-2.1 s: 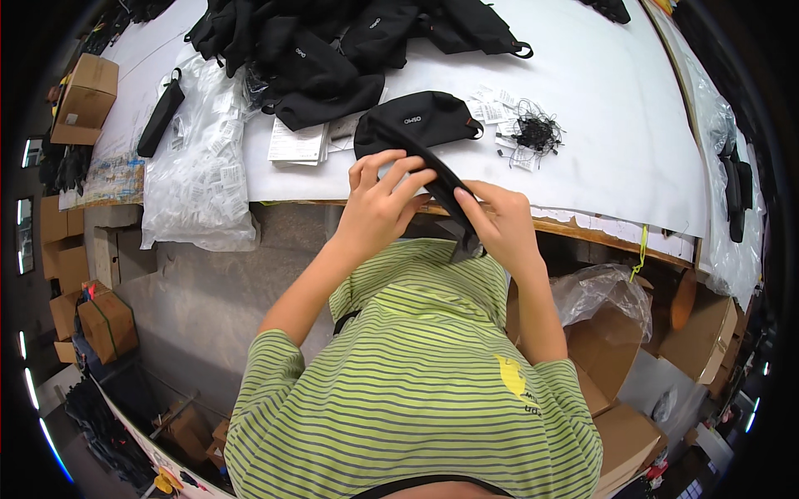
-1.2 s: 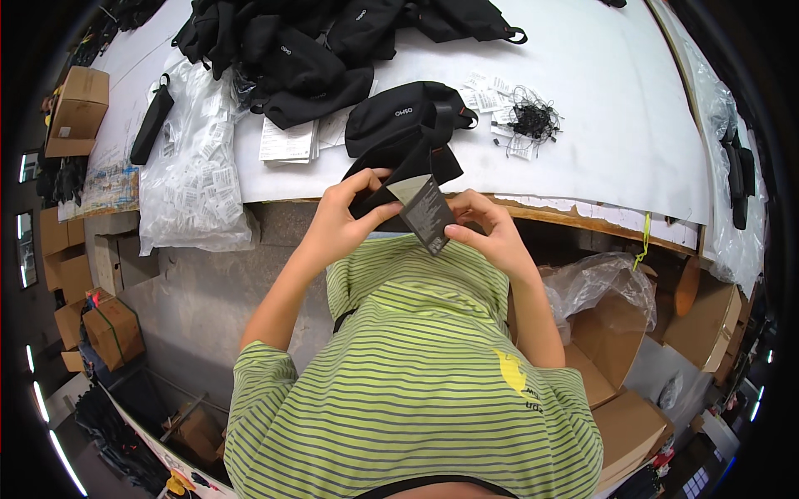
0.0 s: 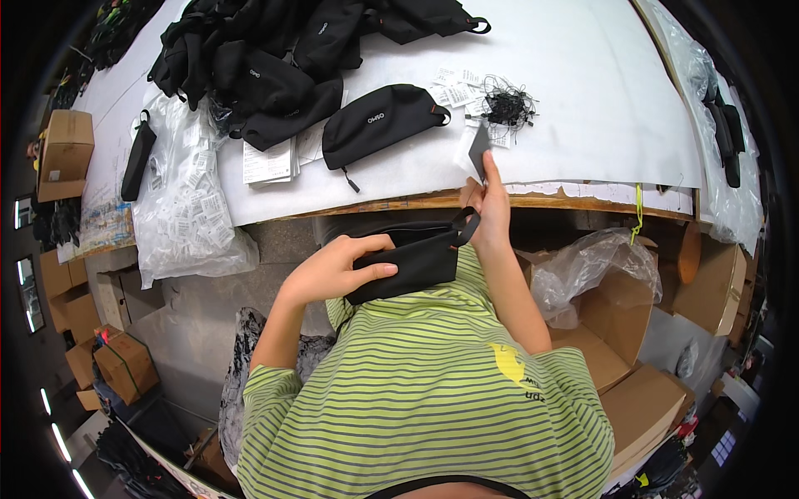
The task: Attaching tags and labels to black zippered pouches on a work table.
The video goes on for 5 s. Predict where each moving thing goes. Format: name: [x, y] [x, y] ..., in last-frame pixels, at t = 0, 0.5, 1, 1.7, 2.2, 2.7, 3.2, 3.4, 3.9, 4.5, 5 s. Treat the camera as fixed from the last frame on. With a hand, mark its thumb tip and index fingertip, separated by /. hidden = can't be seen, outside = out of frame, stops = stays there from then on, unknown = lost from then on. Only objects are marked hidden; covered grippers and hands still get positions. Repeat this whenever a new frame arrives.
black zippered pouch: [406, 259] [441, 239] [447, 228] [420, 145] [447, 202] [452, 217] [452, 232] [429, 244] [403, 184] [390, 169] [389, 170]
left hand: [396, 269]/[386, 263] [437, 243]/[440, 227] [453, 88]/[443, 80] [413, 149]/[412, 125] [454, 189]/[452, 171] [458, 192]/[461, 178] [443, 210]/[457, 190] [431, 180]/[451, 171] [384, 113]/[395, 110] [364, 97]/[377, 95] [366, 94]/[379, 95]
right hand: [493, 155]/[473, 159] [456, 240]/[468, 233] [482, 265]/[499, 255] [472, 188]/[481, 184] [502, 136]/[496, 122] [512, 144]/[519, 139] [506, 159]/[512, 151] [472, 180]/[475, 170] [428, 233]/[430, 223] [423, 244]/[426, 232] [422, 248]/[425, 235]

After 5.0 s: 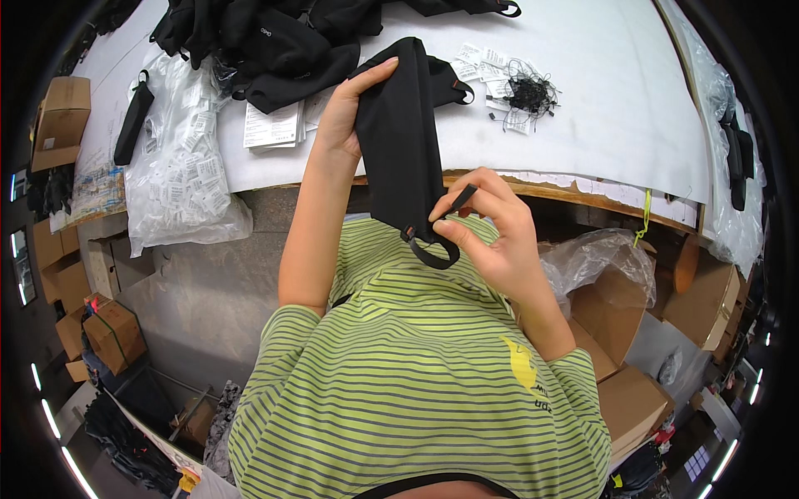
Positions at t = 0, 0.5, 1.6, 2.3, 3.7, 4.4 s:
black zippered pouch: [399, 143] [414, 159] [468, 138] [456, 180] [580, 66] [580, 66]
gray and white hang tag: hidden hidden hidden [271, 120] [253, 136] [247, 158]
left hand: [389, 61]/[402, 64] [413, 77]/[428, 79] [394, 137]/[385, 101] [406, 157]/[405, 131] [244, 151]/[228, 147] [254, 168]/[250, 145]
right hand: [438, 230]/[442, 216] [445, 205]/[454, 191] [507, 179]/[509, 136] [532, 185]/[522, 157] [557, 106]/[563, 107] [633, 30]/[635, 16]

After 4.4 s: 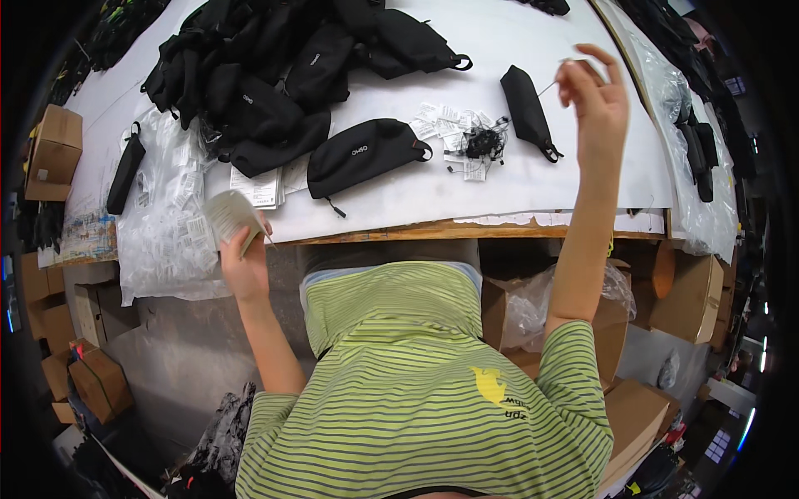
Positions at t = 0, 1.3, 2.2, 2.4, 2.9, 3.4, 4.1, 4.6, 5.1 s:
black zippered pouch: [363, 155] [363, 155] [359, 163] [367, 175] [357, 177] [353, 188] [354, 192] [354, 192] [344, 198]
gray and white hang tag: [235, 220] [385, 232] [465, 230] [453, 227] [416, 219] [403, 242] [416, 237] [405, 240] [407, 247]
black tag string: [547, 89] [432, 187] [467, 196] [434, 194] [426, 212] [424, 216] [417, 222] [414, 236] hidden
left hand: [240, 229]/[235, 207] [399, 227]/[404, 202] [420, 167]/[423, 156] [406, 208]/[402, 199] [371, 208]/[370, 204] [405, 226]/[404, 226] [411, 235]/[406, 235] [410, 241]/[398, 235] [433, 290]/[421, 280]
right hand: [563, 65]/[566, 49] [423, 212]/[428, 192] [460, 212]/[458, 216] [437, 213]/[437, 207] [432, 216]/[439, 206] [438, 209]/[442, 213] [423, 219]/[425, 224] [414, 234]/[425, 240] [359, 232]/[365, 200]

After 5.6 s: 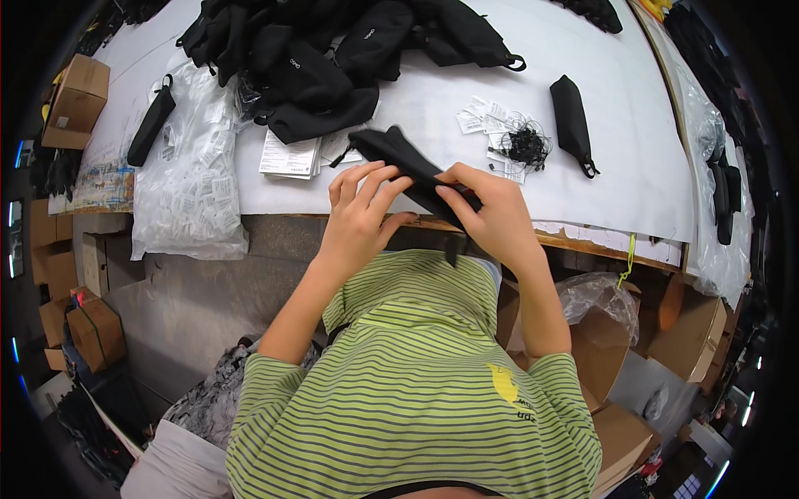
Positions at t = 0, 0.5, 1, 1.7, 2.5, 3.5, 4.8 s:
black zippered pouch: [415, 177] [423, 202] [417, 199] [425, 213] [386, 190] [415, 280] [449, 262]
gray and white hang tag: [452, 247] [460, 258] hidden hidden [534, 249] [494, 195] hidden
black tag string: hidden hidden hidden hidden [486, 205] [505, 248] hidden
left hand: [405, 212]/[405, 189] [404, 220]/[411, 204] [399, 221]/[410, 203] [396, 249]/[412, 232] [370, 218]/[363, 205] [396, 285]/[389, 273] [471, 131]/[465, 114]
right hand: [442, 192]/[449, 185] [454, 209]/[458, 202] [449, 216]/[452, 206] [463, 190]/[464, 175] [529, 217]/[514, 205] [512, 193]/[490, 198] [469, 297]/[497, 289]

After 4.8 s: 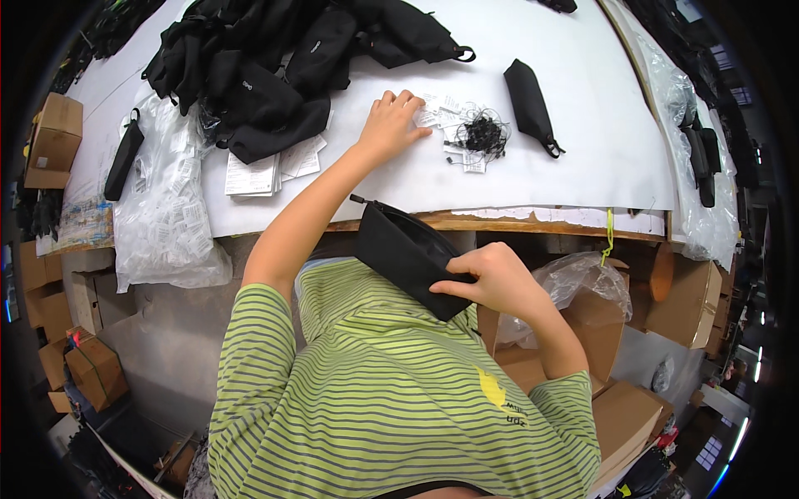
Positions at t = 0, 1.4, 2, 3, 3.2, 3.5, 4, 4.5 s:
black zippered pouch: [412, 258] [426, 222] [439, 220] [412, 200] [409, 207] [446, 170] [545, 94] [546, 102]
gray and white hang tag: [251, 176] [251, 176] [251, 176] [251, 176] [251, 176] [251, 176] [254, 173] [232, 174]
left hand: [427, 128]/[421, 112] [431, 225]/[434, 208] [438, 220]/[447, 208] [379, 192]/[358, 137] [380, 190]/[374, 169] [324, 157]/[331, 148] [259, 170]/[227, 165] [233, 179]/[217, 182]
right hand: [439, 291]/[468, 281] [480, 160]/[480, 144] [492, 172]/[504, 171] [465, 221]/[461, 174] [475, 224]/[460, 182] [511, 183]/[502, 153] [538, 125]/[540, 109] [465, 153]/[470, 150]

